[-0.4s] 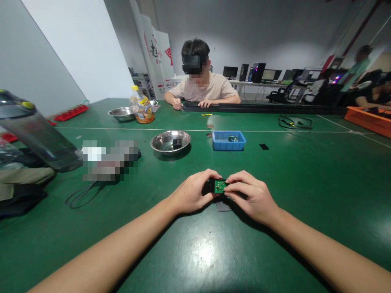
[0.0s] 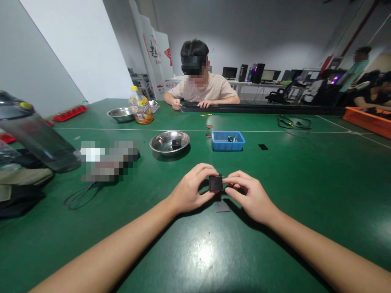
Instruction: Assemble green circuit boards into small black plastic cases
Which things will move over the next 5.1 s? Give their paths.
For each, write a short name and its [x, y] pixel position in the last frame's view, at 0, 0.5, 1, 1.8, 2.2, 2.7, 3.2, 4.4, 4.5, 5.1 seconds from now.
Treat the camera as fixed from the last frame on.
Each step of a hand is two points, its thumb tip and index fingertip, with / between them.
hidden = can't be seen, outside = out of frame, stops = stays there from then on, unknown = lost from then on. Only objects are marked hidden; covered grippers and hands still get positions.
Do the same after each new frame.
green circuit board: hidden hidden hidden [211, 178] [214, 178] [213, 185] [211, 185] [215, 187] [215, 186] hidden
flat black lid: [223, 207] [223, 207] [223, 207] [223, 207] [220, 203] [223, 186] stops
left hand: [216, 188]/[219, 178] [217, 194]/[224, 180] [217, 193]/[221, 180] [214, 184]/[210, 179] [215, 185]/[215, 181] [221, 196]/[222, 181] [221, 192]/[221, 180] [222, 197]/[220, 182] [221, 194]/[220, 180] [220, 192]/[217, 185]
right hand: [225, 189]/[220, 186] [226, 195]/[221, 179] [228, 193]/[222, 186] [228, 212]/[216, 199] [226, 207]/[217, 198] [230, 192]/[226, 181] [226, 192]/[223, 183] [226, 190]/[222, 185] [225, 190]/[222, 186] [229, 185]/[225, 183]

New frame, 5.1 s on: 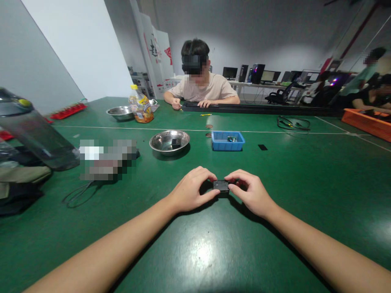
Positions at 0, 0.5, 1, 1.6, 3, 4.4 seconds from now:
black plastic case: [221, 189] [221, 189] [221, 188] [220, 189] [219, 189] [188, 158]
flat black lid: [221, 186] [221, 186] [221, 185] [220, 186] [219, 186] [188, 155]
left hand: [219, 191]/[217, 184] [219, 191]/[217, 184] [219, 191]/[217, 184] [220, 191]/[216, 184] [218, 192]/[217, 187] [187, 163]/[184, 160]
right hand: [229, 184]/[224, 183] [228, 186]/[225, 184] [228, 187]/[225, 184] [228, 188]/[225, 185] [225, 192]/[219, 191] [229, 182]/[225, 178]

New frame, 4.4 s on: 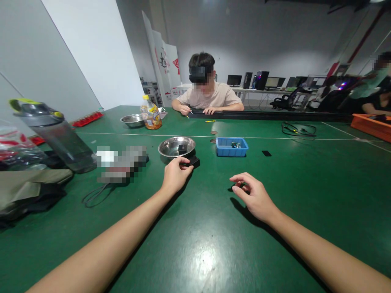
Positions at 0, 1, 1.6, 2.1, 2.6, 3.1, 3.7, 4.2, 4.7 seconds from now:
steel bowl: [177, 149] [175, 146] [227, 167] [228, 166] [175, 146] [173, 151] stops
black plastic case: [183, 150] [181, 147] [232, 175] [238, 184] [236, 188] [237, 187] [226, 185] stops
left hand: [192, 167]/[190, 165] [183, 157]/[181, 157] [216, 189]/[213, 186] [215, 188]/[214, 185] [182, 155]/[179, 155] [195, 165]/[192, 156] [219, 193]/[220, 180] [221, 192]/[220, 183] [221, 194]/[223, 181]
right hand: [233, 187]/[229, 183] [233, 187]/[229, 184] [237, 188]/[232, 176] [237, 190]/[233, 181] [235, 194]/[232, 183] [234, 189]/[232, 181] [227, 198]/[225, 180] [229, 194]/[227, 183] [230, 192]/[228, 177]

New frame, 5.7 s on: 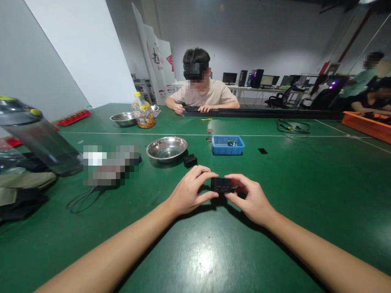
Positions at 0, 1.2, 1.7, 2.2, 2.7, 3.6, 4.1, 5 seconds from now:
black plastic case: [222, 185] [220, 187] [223, 188] [221, 185] [218, 189] [218, 188] [219, 188] [216, 192]
left hand: [219, 194]/[218, 177] [218, 193]/[218, 182] [219, 196]/[218, 185] [217, 191]/[218, 179] [218, 198]/[218, 187] [218, 195]/[217, 194] [218, 193]/[219, 186] [202, 194]/[215, 183]
right hand: [226, 194]/[223, 180] [224, 195]/[223, 180] [225, 195]/[224, 183] [224, 196]/[223, 179] [225, 197]/[222, 182] [227, 191]/[221, 180] [227, 189]/[225, 183] [227, 190]/[226, 193]

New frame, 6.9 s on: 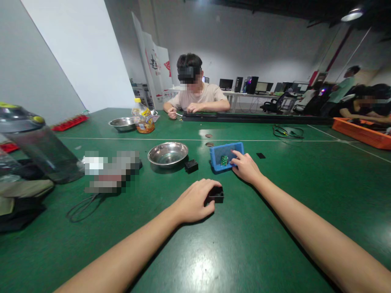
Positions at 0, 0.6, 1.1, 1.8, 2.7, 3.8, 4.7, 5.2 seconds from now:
green circuit board: [225, 160] [219, 165] [223, 161] [227, 153] [238, 145] [217, 181] [218, 193] [218, 192]
left hand: [212, 202]/[221, 189] [212, 202]/[222, 189] [212, 202]/[222, 189] [212, 202]/[222, 189] [212, 202]/[222, 189] [214, 202]/[218, 193] [221, 204]/[224, 192] [220, 203]/[223, 190]
right hand: [234, 166]/[230, 165] [229, 172]/[224, 172] [228, 168]/[225, 167] [231, 160]/[227, 155] [237, 152]/[236, 142] [216, 178]/[213, 176] [233, 164]/[229, 164] [257, 158]/[256, 153]

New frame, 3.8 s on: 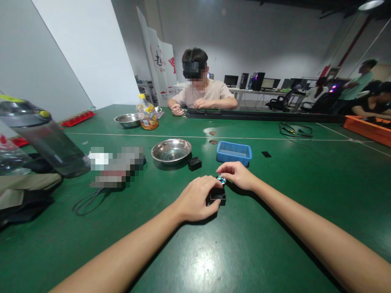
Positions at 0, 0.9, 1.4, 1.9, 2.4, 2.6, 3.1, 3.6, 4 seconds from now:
green circuit board: [221, 180] [221, 192] [221, 191] [222, 191] [222, 190] [222, 190] [223, 190] [225, 190] [229, 190]
flat black lid: [266, 154] [266, 154] [264, 153] [247, 161] [230, 178] [232, 175] stops
left hand: [217, 201]/[221, 192] [224, 203]/[228, 190] [223, 202]/[226, 188] [225, 203]/[227, 189] [225, 204]/[227, 188] [225, 208]/[227, 188] [222, 215]/[228, 188] [222, 204]/[225, 187] [218, 201]/[226, 189]
right hand: [219, 176]/[216, 174] [237, 162]/[233, 162] [263, 156]/[261, 152] [248, 164]/[244, 163] [231, 188]/[223, 178] [232, 187]/[225, 178] [229, 199]/[220, 186] [230, 197]/[223, 183] [229, 196]/[227, 189]

